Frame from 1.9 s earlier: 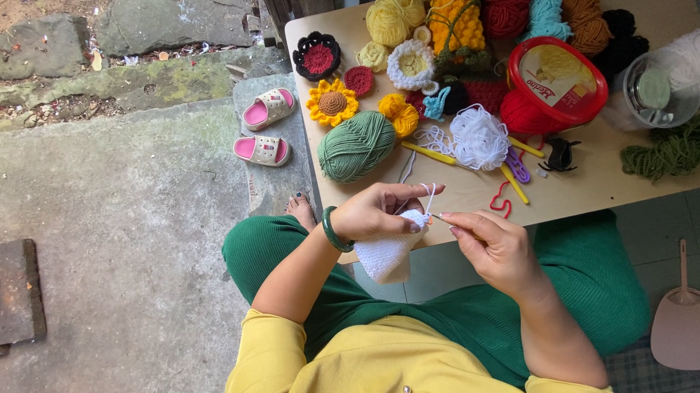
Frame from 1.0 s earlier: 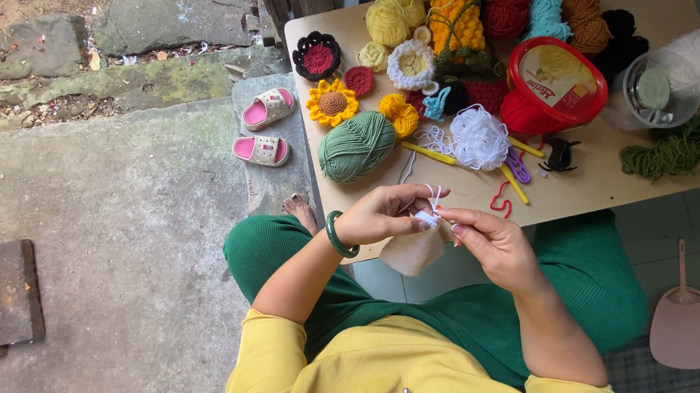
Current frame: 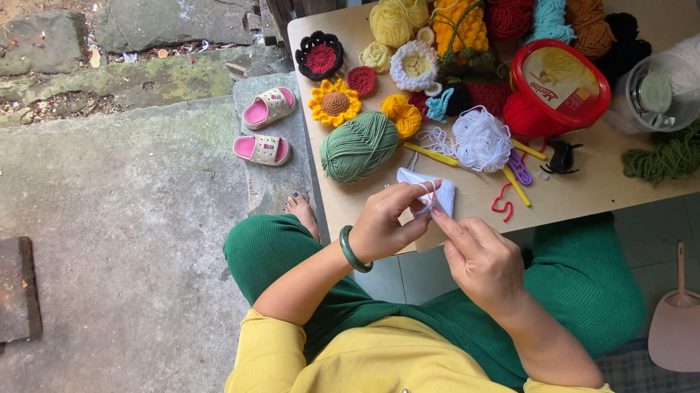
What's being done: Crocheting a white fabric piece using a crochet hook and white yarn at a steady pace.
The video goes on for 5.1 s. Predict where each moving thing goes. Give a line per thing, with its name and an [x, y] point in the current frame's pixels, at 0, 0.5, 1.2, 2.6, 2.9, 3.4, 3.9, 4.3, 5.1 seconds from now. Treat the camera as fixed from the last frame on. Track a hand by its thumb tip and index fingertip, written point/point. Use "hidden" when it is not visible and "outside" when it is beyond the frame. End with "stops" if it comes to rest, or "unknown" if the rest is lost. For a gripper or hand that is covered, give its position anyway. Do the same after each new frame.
white crocheted piece: [433, 196] [434, 196] [433, 221] [417, 241] [401, 241] [389, 243] [388, 248] [391, 249] [414, 240]
yellow crochet hook: [449, 225] [446, 221] [469, 224] [455, 223] [469, 222] [453, 217] [452, 221] [464, 231] hidden
left hand: [432, 212]/[434, 193] [433, 207]/[432, 186] [442, 207]/[436, 166] [444, 217]/[447, 173] [430, 218]/[441, 181] [420, 220]/[434, 187] [419, 226]/[438, 195] [420, 234]/[440, 204] [430, 225]/[437, 199]
right hand: [454, 233]/[434, 217] [447, 223]/[434, 208] [452, 213]/[446, 197] [452, 213]/[438, 192] [457, 217]/[453, 204] [455, 223]/[450, 217] [461, 227]/[455, 223] [458, 232]/[448, 227] [459, 235]/[436, 220]

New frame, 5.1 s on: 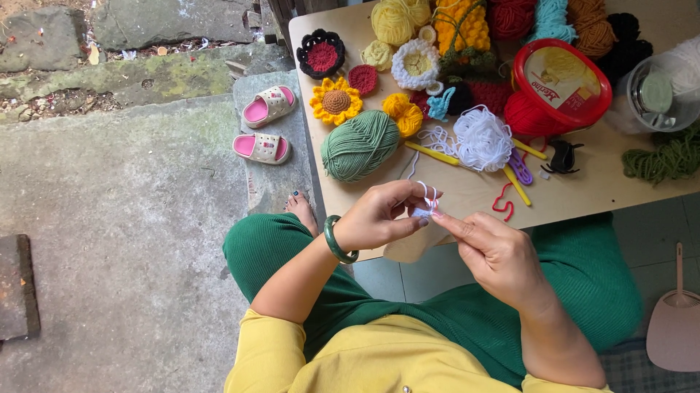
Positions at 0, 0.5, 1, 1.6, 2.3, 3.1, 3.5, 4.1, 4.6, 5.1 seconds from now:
white crocheted piece: [413, 238] [436, 194] [434, 191] [433, 197] [424, 231] [421, 235] [416, 243] [414, 247] [399, 243] [393, 244]
yellow crochet hook: hidden hidden hidden [445, 221] [460, 218] [453, 223] [455, 216] [470, 220] [465, 216] [466, 221]
left hand: [429, 223]/[437, 197] [430, 213]/[434, 197] [429, 207]/[430, 191] [437, 208]/[434, 191] [435, 211]/[431, 165] [435, 210]/[445, 188] [445, 216]/[448, 171] [435, 212]/[438, 165] [428, 216]/[437, 171] [425, 218]/[438, 178]
right hand: [459, 233]/[436, 218] [452, 231]/[430, 216] [447, 225]/[430, 211] [447, 220]/[437, 202] [449, 213]/[443, 195] [453, 220]/[433, 200] [456, 215]/[449, 190] [457, 214]/[461, 188] [461, 218]/[459, 212] [467, 224]/[462, 221]

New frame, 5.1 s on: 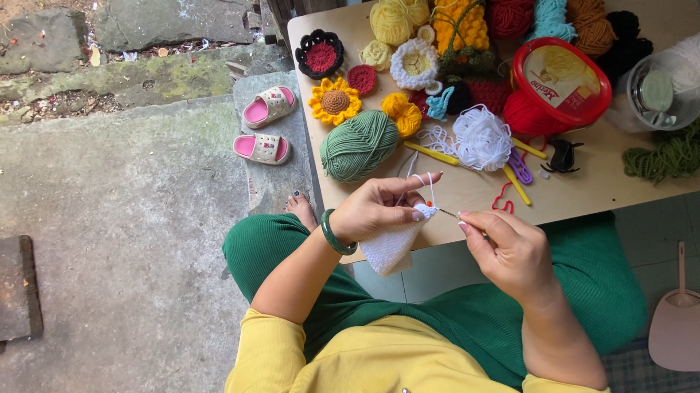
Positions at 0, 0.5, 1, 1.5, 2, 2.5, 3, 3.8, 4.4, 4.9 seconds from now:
white crocheted piece: [392, 243] [389, 248] [428, 223] [425, 216] [429, 196] [431, 203] [427, 236] [405, 239] [428, 199] [393, 246]
yellow crochet hook: [465, 221] [482, 235] [456, 227] [453, 224] [449, 222] [447, 220] [456, 220] [453, 232] [448, 219] [450, 218]
left hand: [424, 217]/[437, 177] [420, 223]/[438, 190] [438, 232]/[445, 185] [433, 225]/[441, 195] [434, 220]/[436, 193] [445, 215]/[443, 203] [438, 217]/[440, 174] [433, 222]/[445, 191] [446, 216]/[446, 167] [424, 217]/[442, 179]
right hand: [466, 223]/[461, 221] [476, 232]/[469, 232] [451, 228]/[435, 211] [465, 232]/[440, 220] [455, 231]/[434, 218] [454, 219]/[442, 208] [450, 218]/[443, 203] [455, 232]/[433, 215] [449, 221]/[440, 199] [450, 222]/[446, 211]

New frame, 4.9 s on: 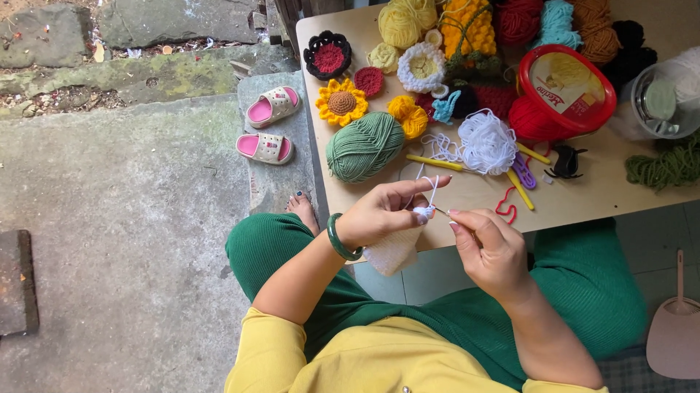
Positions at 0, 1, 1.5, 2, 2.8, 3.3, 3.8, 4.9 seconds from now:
white crocheted piece: [396, 247] [388, 250] [425, 210] [423, 230] [425, 233] [437, 226] [421, 241] [433, 192]
yellow crochet hook: [453, 219] [476, 241] [453, 233] [445, 229] [454, 231] [459, 232] [452, 219] [461, 235]
left hand: [427, 219]/[446, 181] [422, 231]/[449, 203] [438, 234]/[446, 198] [432, 233]/[444, 204] [440, 229]/[438, 199] [450, 213]/[459, 187] [444, 229]/[444, 172] [453, 219]/[464, 185]
right hand: [453, 224]/[450, 213] [468, 237]/[457, 235] [451, 230]/[436, 215] [466, 237]/[448, 230] [463, 237]/[441, 223] [465, 219]/[460, 198] [453, 223]/[444, 206] [468, 220]/[462, 190]

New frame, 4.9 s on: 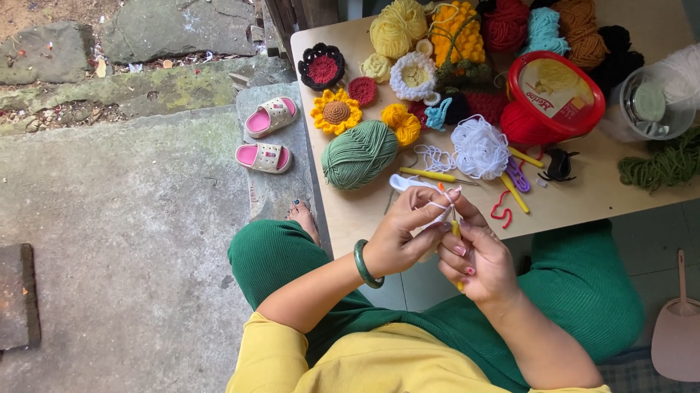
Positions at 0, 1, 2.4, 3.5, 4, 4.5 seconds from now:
white crocheted piece: [427, 199] [399, 255] [418, 249] [444, 238] [438, 223] [410, 216]
yellow crochet hook: [456, 240] [467, 232] [466, 242] [456, 186] [462, 192] [454, 181]
left hand: [446, 225]/[456, 191] [427, 234]/[444, 202] [440, 227]/[442, 224] [417, 179]/[422, 181] [419, 183]/[420, 188] [400, 193]/[400, 194]
right hand: [462, 225]/[456, 195] [461, 233]/[456, 224] [462, 248]/[458, 227] [439, 208]/[440, 203] [444, 189]/[442, 194] [484, 214]/[511, 193]

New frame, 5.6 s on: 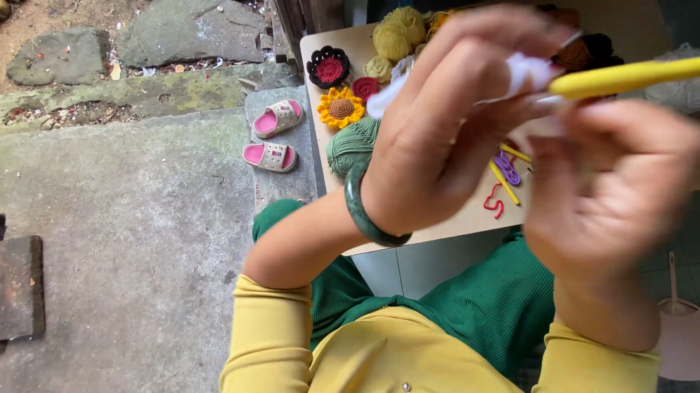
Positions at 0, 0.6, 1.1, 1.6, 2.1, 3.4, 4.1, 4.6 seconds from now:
white crocheted piece: [509, 79] [438, 104] hidden hidden hidden [417, 91] [410, 193] [406, 198]
yellow crochet hook: [623, 76] [479, 78] hidden hidden hidden [505, 32] [459, 178] [438, 186]
white yarn ball: hidden [408, 181] [483, 133] [524, 80] [470, 96] stops
yellow crochet hook: hidden hidden [454, 142] [426, 223] hidden [398, 267] [468, 166] [482, 173]
left hand: [529, 98]/[534, 81] [424, 83]/[422, 88] outside/[402, 20] [327, 30]/[330, 41] [272, 135]/[277, 141] [394, 10]/[397, 24] [422, 154]/[420, 148] [422, 167]/[420, 162]
right hand: [551, 137]/[597, 113] [402, 206]/[403, 179] [483, 138]/[495, 131] [511, 109]/[512, 100] [378, 281]/[372, 275] [416, 273]/[410, 268] [476, 173]/[485, 168] [420, 196]/[430, 162]

